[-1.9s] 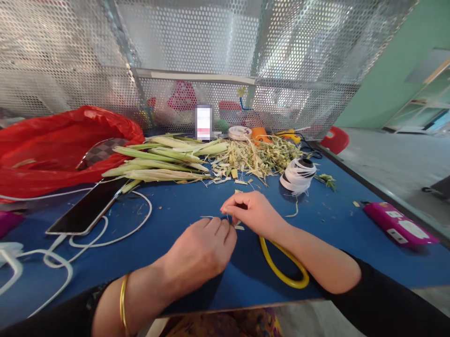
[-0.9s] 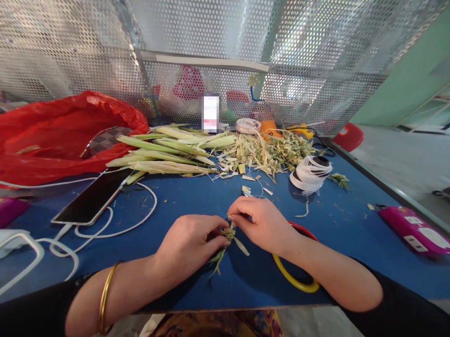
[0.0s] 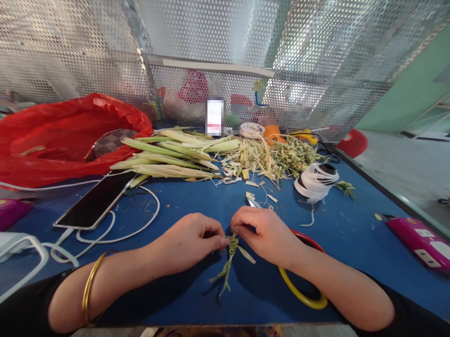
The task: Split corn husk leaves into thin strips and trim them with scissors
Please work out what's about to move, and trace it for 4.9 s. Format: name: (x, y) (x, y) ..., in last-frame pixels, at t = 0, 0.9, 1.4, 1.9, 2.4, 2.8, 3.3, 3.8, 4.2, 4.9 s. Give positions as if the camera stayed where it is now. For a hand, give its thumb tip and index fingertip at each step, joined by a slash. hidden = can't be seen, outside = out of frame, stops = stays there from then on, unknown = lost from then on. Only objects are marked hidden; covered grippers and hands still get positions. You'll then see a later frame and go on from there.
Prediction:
woven corn husk figure: (232, 248) (230, 247) (230, 249) (230, 247) (229, 243) (227, 239) (227, 240) (227, 241) (227, 242) (234, 239)
left hand: (227, 240)/(221, 252) (235, 230)/(237, 226) (238, 229)/(234, 233) (236, 218)/(232, 219) (229, 221)/(230, 221) (222, 220)/(230, 220) (228, 221)/(223, 226) (225, 218)/(223, 223) (229, 221)/(224, 228) (228, 221)/(225, 225)
right hand: (235, 227)/(234, 236) (238, 214)/(243, 226) (240, 219)/(230, 215) (237, 218)/(241, 224) (239, 213)/(232, 207) (233, 225)/(226, 218) (230, 225)/(224, 222) (239, 225)/(241, 230) (229, 225)/(229, 229) (239, 217)/(240, 224)

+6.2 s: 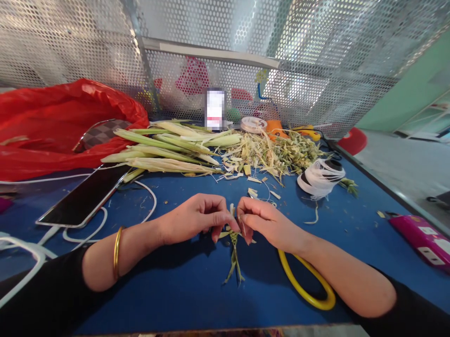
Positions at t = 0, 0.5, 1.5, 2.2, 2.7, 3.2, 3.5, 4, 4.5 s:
woven corn husk figure: (233, 240) (230, 239) (226, 244) (229, 250) (226, 237) (226, 240) (228, 239) (224, 237) (230, 238)
left hand: (234, 217)/(226, 229) (237, 218)/(221, 227) (237, 229)/(234, 231) (238, 225)/(234, 228) (238, 215)/(229, 216) (232, 224)/(233, 227) (224, 221)/(229, 225) (227, 219)/(232, 218) (230, 219)/(227, 222)
right hand: (243, 220)/(243, 224) (241, 219)/(245, 226) (242, 213)/(236, 219) (240, 218)/(240, 224) (242, 220)/(241, 226) (239, 218)/(227, 205) (238, 221)/(225, 211) (237, 220)/(227, 210) (237, 220)/(225, 216)

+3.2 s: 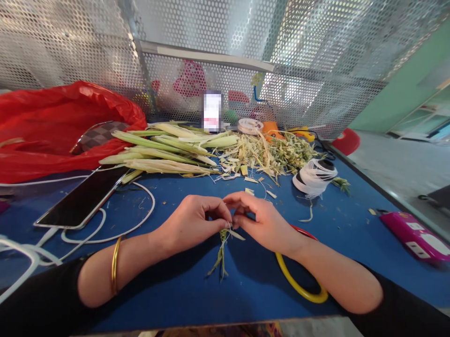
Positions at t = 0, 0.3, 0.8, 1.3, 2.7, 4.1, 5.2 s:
woven corn husk figure: (224, 238) (226, 238) (221, 236) (227, 236) (217, 238) (238, 211) (224, 200)
left hand: (229, 223)/(230, 226) (222, 220)/(227, 224) (224, 218)/(229, 217) (227, 218)/(225, 220) (220, 203)/(215, 209) (241, 193)/(233, 194) (232, 201)/(228, 205)
right hand: (236, 217)/(224, 204) (235, 220)/(223, 210) (234, 219)/(224, 209) (234, 218)/(222, 216) (236, 234)/(238, 239) (245, 191)/(243, 198) (246, 183)/(245, 186)

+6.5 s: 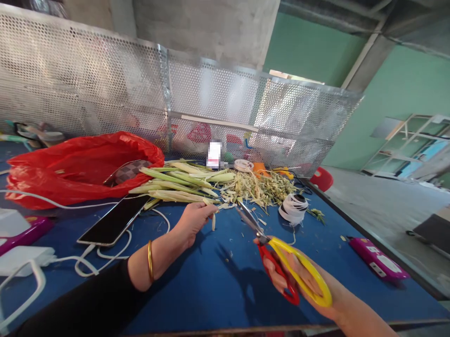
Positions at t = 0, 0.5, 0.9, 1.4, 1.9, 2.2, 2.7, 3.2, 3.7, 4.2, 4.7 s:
scissors with yellow and red handles: (271, 246) (255, 244) (250, 243) (247, 242) (243, 245) (241, 245) (243, 243) (244, 243) (259, 213) (256, 226) (258, 227)
left hand: (220, 210)/(211, 214) (217, 207)/(209, 215) (218, 209)/(210, 215) (219, 210)/(213, 216) (218, 208)/(216, 213) (217, 209)/(216, 212) (219, 209)/(219, 213) (220, 207)/(219, 211) (225, 209)/(221, 211) (223, 206)/(220, 206) (220, 205)/(221, 204)
right hand: (286, 253)/(264, 244) (265, 242)/(244, 248) (259, 241)/(240, 246) (244, 240)/(238, 245) (235, 244)/(246, 259) (230, 246)/(243, 257) (239, 244)/(236, 248) (236, 242)/(235, 250) (250, 216)/(249, 206) (252, 238)/(246, 218) (253, 238)/(245, 219)

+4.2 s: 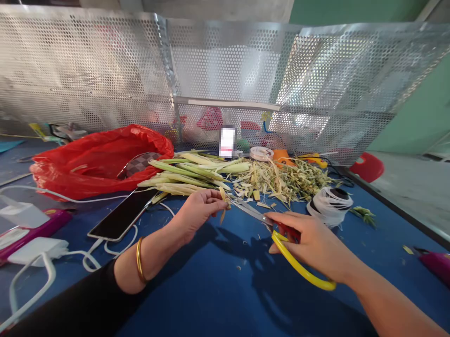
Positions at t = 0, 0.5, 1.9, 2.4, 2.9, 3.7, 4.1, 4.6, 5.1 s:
woven corn husk figure: (224, 200) (222, 200) (224, 203) (229, 204) (231, 209) (232, 211) (231, 206) (225, 201) (225, 200)
scissors with yellow and red handles: (276, 231) (278, 233) (285, 215) (281, 231) (273, 236) (273, 238) (280, 224) (276, 232) (275, 232)
left hand: (231, 204)/(230, 203) (228, 202)/(231, 200) (231, 204)/(230, 204) (234, 208)/(232, 208) (236, 209)/(234, 214) (237, 210)/(236, 212) (237, 206)/(234, 210) (231, 202)/(225, 199) (227, 201)/(221, 197)
right hand: (270, 244)/(263, 217) (272, 246)/(261, 219) (273, 226)/(274, 207) (274, 240)/(269, 213) (264, 251)/(260, 220) (265, 248)/(258, 222) (270, 236)/(265, 211) (273, 242)/(265, 216) (274, 240)/(266, 214)

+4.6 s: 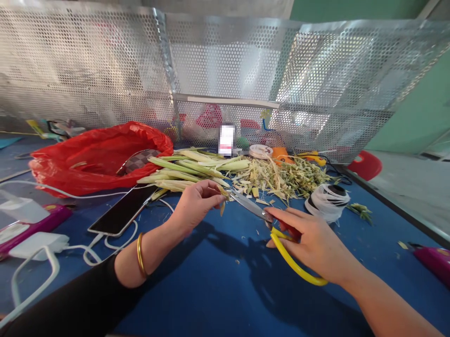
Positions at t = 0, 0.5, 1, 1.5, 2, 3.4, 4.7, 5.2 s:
woven corn husk figure: (224, 197) (224, 196) (224, 198) (225, 199) (224, 198) (226, 201) (230, 208) (231, 208)
scissors with yellow and red handles: (274, 227) (273, 227) (271, 228) (271, 230) (279, 219) (264, 233) stops
right hand: (271, 237)/(264, 211) (272, 235)/(264, 209) (273, 235)/(264, 211) (277, 236)/(264, 215) (276, 225)/(273, 205) (256, 242)/(256, 215) stops

